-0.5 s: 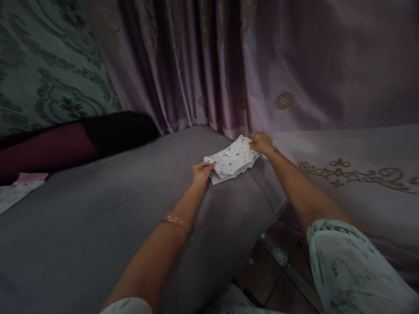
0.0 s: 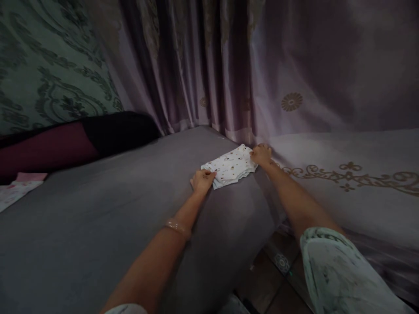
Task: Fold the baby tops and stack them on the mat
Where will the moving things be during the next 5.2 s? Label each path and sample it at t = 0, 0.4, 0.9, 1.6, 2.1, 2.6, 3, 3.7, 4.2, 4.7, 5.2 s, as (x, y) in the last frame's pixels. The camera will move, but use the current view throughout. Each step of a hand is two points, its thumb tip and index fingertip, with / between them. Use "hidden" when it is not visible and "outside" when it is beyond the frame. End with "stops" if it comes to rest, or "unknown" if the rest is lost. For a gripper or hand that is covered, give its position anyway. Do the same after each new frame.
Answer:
left hand: (215, 172)/(214, 176) (216, 166)/(214, 163) (227, 170)/(224, 160) (230, 170)/(223, 161) (232, 173)/(223, 162) (194, 175)/(188, 168) (167, 187)/(162, 179) (89, 213)/(85, 204) (82, 219)/(83, 207) outside outside
right hand: (252, 152)/(254, 151) (245, 151)/(244, 149) (224, 156)/(225, 153) (232, 151)/(232, 148) (237, 154)/(238, 150) (221, 162)/(223, 155) (220, 162)/(223, 156) unknown

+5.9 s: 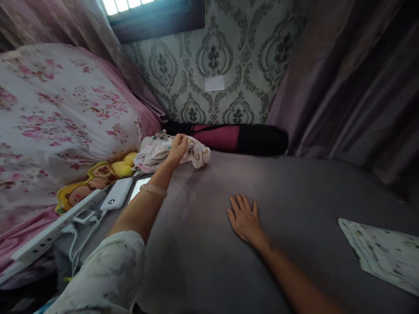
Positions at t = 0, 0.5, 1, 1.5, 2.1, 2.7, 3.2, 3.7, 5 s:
long-sleeved baby top with lion print: (194, 157) (225, 167) (236, 181) (251, 187) (254, 195) (252, 198) (250, 196) (267, 189) (263, 205)
right hand: (229, 209)/(230, 198) (243, 198)/(242, 189) (257, 189)/(255, 188) (292, 177)/(292, 180) (290, 192)/(291, 197) (282, 196)/(280, 198) (263, 188)/(262, 188) (292, 173)/(291, 175) (285, 182)/(287, 186)

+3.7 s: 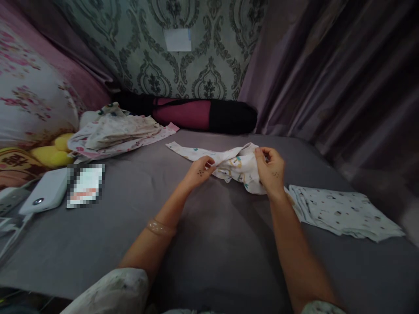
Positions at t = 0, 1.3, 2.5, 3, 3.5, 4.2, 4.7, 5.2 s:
long-sleeved baby top with lion print: (237, 166) (233, 180) (203, 144) (217, 135) (218, 138) (213, 150) (210, 200) (211, 197)
left hand: (216, 169)/(216, 167) (205, 162)/(206, 159) (145, 84)/(152, 91) (169, 86)/(168, 86) (175, 86)/(179, 91) (126, 49)/(139, 62) (189, 148)/(186, 150) (189, 153)/(190, 154)
right hand: (257, 148)/(256, 151) (251, 157)/(252, 162) (296, 94)/(287, 99) (268, 92)/(266, 102) (268, 91)/(264, 102) (306, 77)/(295, 96) (230, 160)/(241, 164) (230, 161)/(233, 162)

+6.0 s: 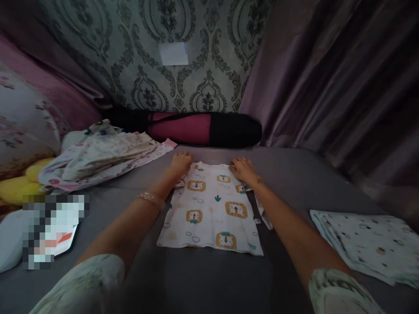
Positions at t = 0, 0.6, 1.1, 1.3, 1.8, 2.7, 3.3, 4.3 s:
left hand: (191, 163)/(192, 162) (206, 173)/(203, 165) (233, 176)/(238, 176) (244, 178)/(245, 174) (246, 182)/(245, 172) (243, 178)/(243, 172) (245, 181)/(243, 171) (238, 194)/(232, 180)
right hand: (230, 167)/(231, 165) (232, 165)/(229, 160) (269, 210)/(273, 211) (270, 210)/(272, 210) (298, 178)/(300, 176) (276, 177)/(276, 172) (253, 179)/(253, 172) (257, 177)/(258, 168)

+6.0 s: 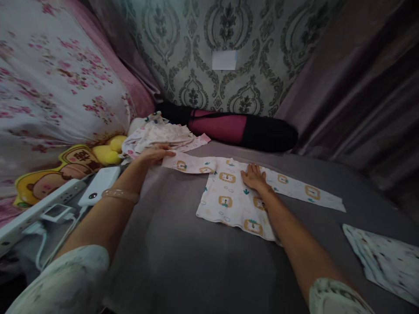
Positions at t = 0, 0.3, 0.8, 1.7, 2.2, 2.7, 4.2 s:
left hand: (175, 155)/(173, 153) (170, 142)/(171, 141) (172, 147)/(174, 145) (228, 171)/(231, 166) (230, 170)/(228, 162) (205, 172)/(202, 170) (207, 206)/(197, 212)
right hand: (243, 171)/(249, 165) (227, 167)/(228, 160) (209, 165)/(214, 159) (247, 178)/(250, 171) (252, 175)/(254, 168) (278, 188)/(274, 184) (276, 229)/(278, 230)

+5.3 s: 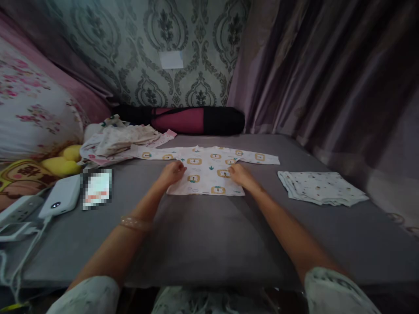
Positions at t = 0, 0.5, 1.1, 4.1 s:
left hand: (185, 169)/(184, 170) (194, 166)/(189, 160) (199, 166)/(195, 160) (239, 160)/(233, 149)
right hand: (228, 170)/(229, 174) (221, 166)/(227, 160) (217, 158)/(220, 157) (263, 126)/(261, 122)

